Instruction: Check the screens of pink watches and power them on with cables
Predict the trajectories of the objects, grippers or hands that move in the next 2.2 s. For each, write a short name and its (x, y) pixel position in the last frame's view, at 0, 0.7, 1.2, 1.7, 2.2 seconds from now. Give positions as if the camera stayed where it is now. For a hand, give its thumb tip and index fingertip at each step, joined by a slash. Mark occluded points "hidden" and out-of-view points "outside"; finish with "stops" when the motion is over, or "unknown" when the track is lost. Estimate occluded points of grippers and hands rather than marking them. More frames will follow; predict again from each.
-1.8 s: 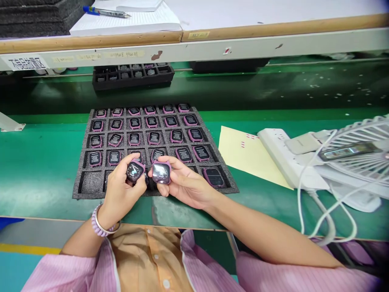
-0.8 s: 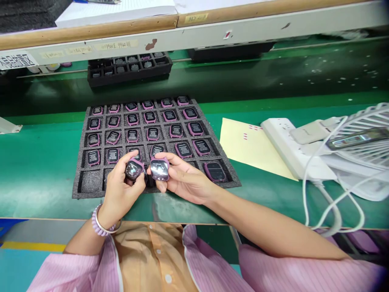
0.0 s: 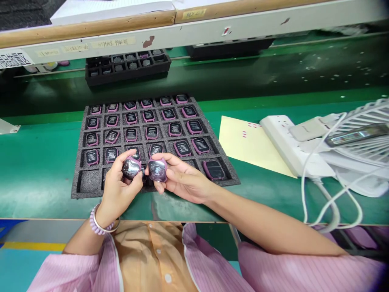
pink smartwatch body: (132, 168) (138, 162) (141, 168) stops
pink smartwatch body: (157, 170) (161, 162) (160, 167) stops
right hand: (166, 173)/(151, 160) (161, 169)/(155, 151) (159, 174)/(155, 157) (158, 176)/(154, 157) (159, 178)/(154, 157)

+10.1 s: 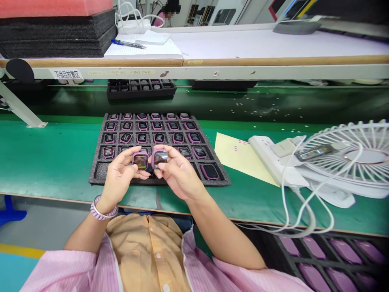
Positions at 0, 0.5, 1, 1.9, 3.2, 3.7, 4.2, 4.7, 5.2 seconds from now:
pink smartwatch body: (140, 161) (149, 63) outside (145, 103) hidden hidden (51, 144) (105, 166) (106, 170)
pink smartwatch body: (160, 158) (201, 37) hidden (186, 94) hidden hidden (196, 140) (131, 162) (122, 170)
left hand: (139, 165)/(140, 147) (156, 89)/(151, 33) (174, 29)/outside (160, 110)/(146, 86) unknown
right hand: (156, 163)/(154, 148) (199, 31)/(176, 40) (197, 16)/outside (174, 112)/(166, 86) unknown

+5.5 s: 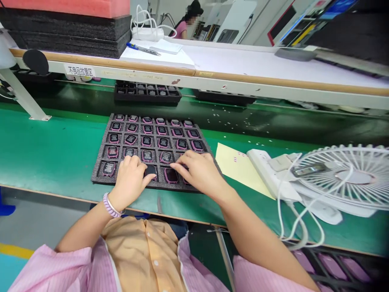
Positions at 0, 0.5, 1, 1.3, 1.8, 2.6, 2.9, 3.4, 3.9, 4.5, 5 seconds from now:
pink smartwatch body: (150, 171) (158, 165) (148, 136) (148, 143) (149, 144) (150, 143) (150, 143) (150, 143) (150, 143) (151, 144) (156, 143)
pink smartwatch body: (171, 175) (169, 173) (174, 141) (170, 148) (173, 146) (176, 146) stops
left hand: (150, 175)/(143, 169) (162, 167)/(153, 160) (156, 140)/(154, 131) (153, 147)/(154, 135) (155, 148)/(154, 135) (154, 149)/(156, 135) (155, 149)/(156, 135) (155, 149)/(156, 136) (155, 148)/(156, 135) (156, 149)/(157, 136) (162, 145)/(155, 132)
right hand: (171, 164)/(174, 165) (166, 175)/(166, 170) (177, 142)/(168, 133) (172, 151)/(163, 141) (176, 149)/(168, 137) (179, 151)/(171, 140) (178, 151)/(170, 140) (179, 151)/(171, 140) (178, 151)/(169, 140) (179, 152)/(170, 140) (176, 148)/(170, 137)

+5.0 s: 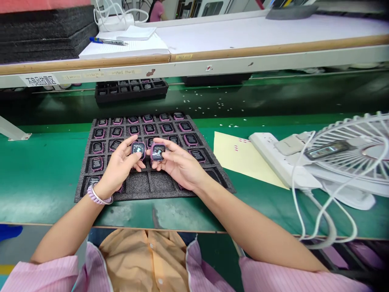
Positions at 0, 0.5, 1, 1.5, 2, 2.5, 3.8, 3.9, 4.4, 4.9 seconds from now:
left hand: (144, 153)/(137, 136) (143, 155)/(139, 144) (145, 158)/(139, 143) (142, 158)/(139, 142) (139, 157)/(137, 141) (139, 158)/(139, 142) stops

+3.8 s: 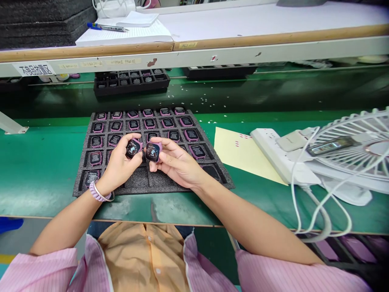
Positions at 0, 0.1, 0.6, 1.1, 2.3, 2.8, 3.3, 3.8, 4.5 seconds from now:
pink smartwatch body: (133, 148) (133, 147) (133, 147) (134, 148) (141, 151) stops
pink smartwatch body: (153, 152) (153, 151) (153, 152) (153, 152) (158, 150) stops
left hand: (140, 153)/(140, 136) (139, 152)/(139, 136) (139, 153)/(140, 136) (141, 153)/(140, 136) (143, 154)/(140, 142) (145, 154)/(141, 142) stops

